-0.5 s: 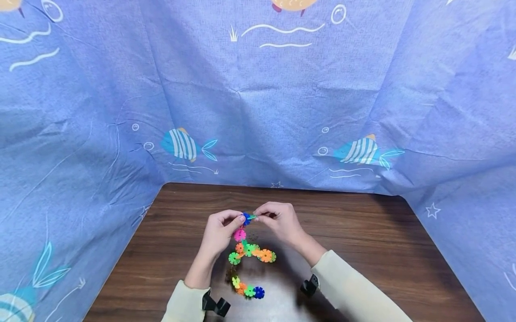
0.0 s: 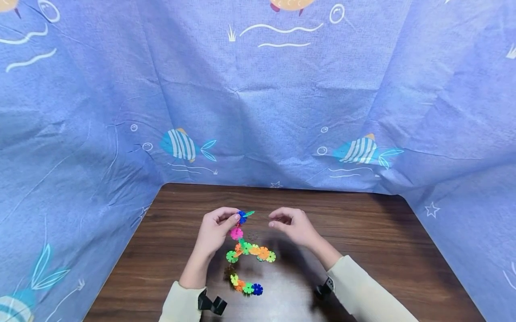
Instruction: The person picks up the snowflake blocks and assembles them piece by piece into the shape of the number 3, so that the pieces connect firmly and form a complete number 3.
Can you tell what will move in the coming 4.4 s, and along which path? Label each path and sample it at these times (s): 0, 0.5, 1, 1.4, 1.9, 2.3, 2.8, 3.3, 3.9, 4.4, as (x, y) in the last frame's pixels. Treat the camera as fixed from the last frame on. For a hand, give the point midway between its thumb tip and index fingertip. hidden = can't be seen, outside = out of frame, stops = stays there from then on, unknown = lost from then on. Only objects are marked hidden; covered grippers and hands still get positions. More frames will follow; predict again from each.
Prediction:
yellow snowflake block: (271, 257) (272, 258) (273, 253) (276, 243) (269, 214) (263, 210) (262, 214) (261, 215) (248, 212) (247, 211)
right hand: (268, 224) (271, 252) (272, 255) (275, 245) (270, 216) (266, 212) (265, 214) (263, 215) (267, 229) (266, 248)

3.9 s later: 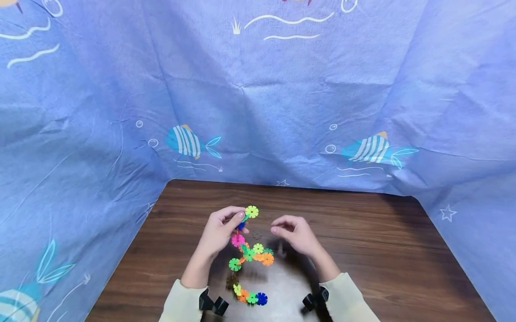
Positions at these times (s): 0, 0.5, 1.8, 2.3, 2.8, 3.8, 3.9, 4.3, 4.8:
multicolored snowflake block assembly: (249, 255) (249, 253) (254, 259) (255, 263) stops
green snowflake block: (245, 218) (245, 218) (252, 225) hidden hidden hidden hidden (251, 228) (249, 228)
yellow snowflake block: (252, 212) (251, 211) (260, 217) (261, 220) (261, 220) (263, 222) (262, 222) (258, 221) (257, 220)
green snowflake block: (268, 251) (269, 248) (273, 220) (271, 222) (271, 223) (271, 225) (270, 225) (268, 223) (267, 221)
left hand: (246, 214) (245, 213) (255, 220) (257, 221) (258, 222) (260, 223) (259, 223) (254, 223) (253, 222)
right hand: (271, 229) (270, 248) (274, 223) (271, 225) (271, 226) (269, 228) (269, 227) (270, 224) (261, 237)

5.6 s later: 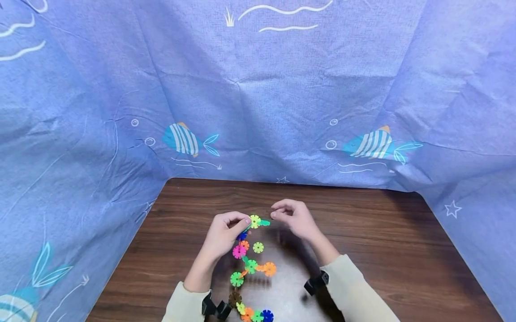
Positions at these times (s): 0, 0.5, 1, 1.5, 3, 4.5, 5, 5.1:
yellow snowflake block: (255, 221) (255, 219) (255, 220) (256, 221) (244, 218) stops
green snowflake block: (265, 224) (265, 221) (264, 222) (265, 222) (254, 219) stops
brown snowflake block: (272, 215) (275, 221) (273, 220) (273, 222) (264, 223) (262, 219) stops
yellow snowflake block: (258, 248) (258, 248) (258, 248) (258, 248) (258, 248) (272, 222) stops
left hand: (251, 223) (252, 221) (252, 221) (253, 223) (242, 216) stops
right hand: (271, 215) (280, 223) (276, 225) (275, 224) (259, 239) (275, 226) stops

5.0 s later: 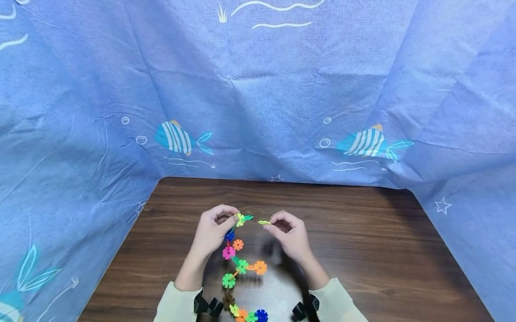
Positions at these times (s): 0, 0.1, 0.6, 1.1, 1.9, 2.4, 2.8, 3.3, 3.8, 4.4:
multicolored snowflake block assembly: (242, 267) (243, 266) (244, 271) (247, 274) (256, 276) (257, 276) (243, 265) stops
yellow snowflake block: (239, 220) (239, 219) (241, 223) (241, 225) (246, 228) (245, 228) (231, 222) stops
green snowflake block: (248, 218) (248, 218) (249, 221) (249, 220) (253, 221) (252, 223) (239, 218) stops
brown snowflake block: (256, 217) (257, 217) (258, 220) (257, 219) (261, 219) (259, 220) (247, 216) (241, 215) stops
yellow snowflake block: (264, 223) (265, 221) (266, 222) (266, 220) (268, 220) (267, 222) (254, 218) (249, 217) (253, 220) (251, 216)
orange snowflake block: (238, 244) (238, 244) (238, 244) (238, 244) (238, 244) (238, 244) (238, 244) (238, 244) (238, 243) (248, 231)
left hand: (238, 217) (238, 217) (241, 218) (244, 218) (250, 221) (249, 221) (232, 217) (226, 217) (230, 220) (231, 218)
right hand: (269, 227) (269, 227) (268, 226) (268, 225) (269, 225) (266, 225) (263, 221) (239, 241) (239, 244) (249, 233)

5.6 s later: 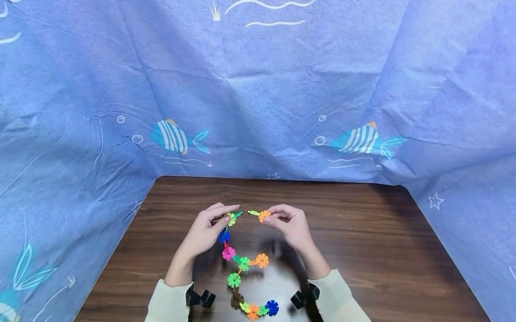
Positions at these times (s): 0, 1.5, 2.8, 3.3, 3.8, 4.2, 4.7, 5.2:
multicolored snowflake block assembly: (244, 264) (257, 259) (276, 245) (278, 240) (283, 238) (289, 234) (298, 233) (301, 237)
green snowflake block: (227, 228) (241, 224) (265, 212) (267, 207) (279, 206) (287, 205) (298, 204) (299, 206)
yellow snowflake block: (231, 218) (245, 214) (268, 206) (270, 203) (278, 199) (287, 196) (292, 202) (292, 204)
green snowflake block: (239, 214) (255, 209) (275, 203) (276, 203) (279, 203) (282, 203) stops
brown snowflake block: (245, 212) (261, 207) (281, 204) hidden hidden hidden (279, 207) (279, 211)
yellow snowflake block: (253, 213) (267, 210) (287, 208) (284, 210) (281, 211) (280, 212) (278, 213) (277, 215)
orange snowflake block: (264, 216) (276, 213) (292, 213) (288, 216) (284, 217) (280, 218) (276, 219) (277, 222)
left hand: (234, 213) (239, 229) (262, 222) (265, 217) (275, 209) (276, 221) (286, 234) (276, 224)
right hand: (266, 218) (277, 214) (294, 214) (286, 212) (279, 215) (290, 211) (306, 211) (306, 219)

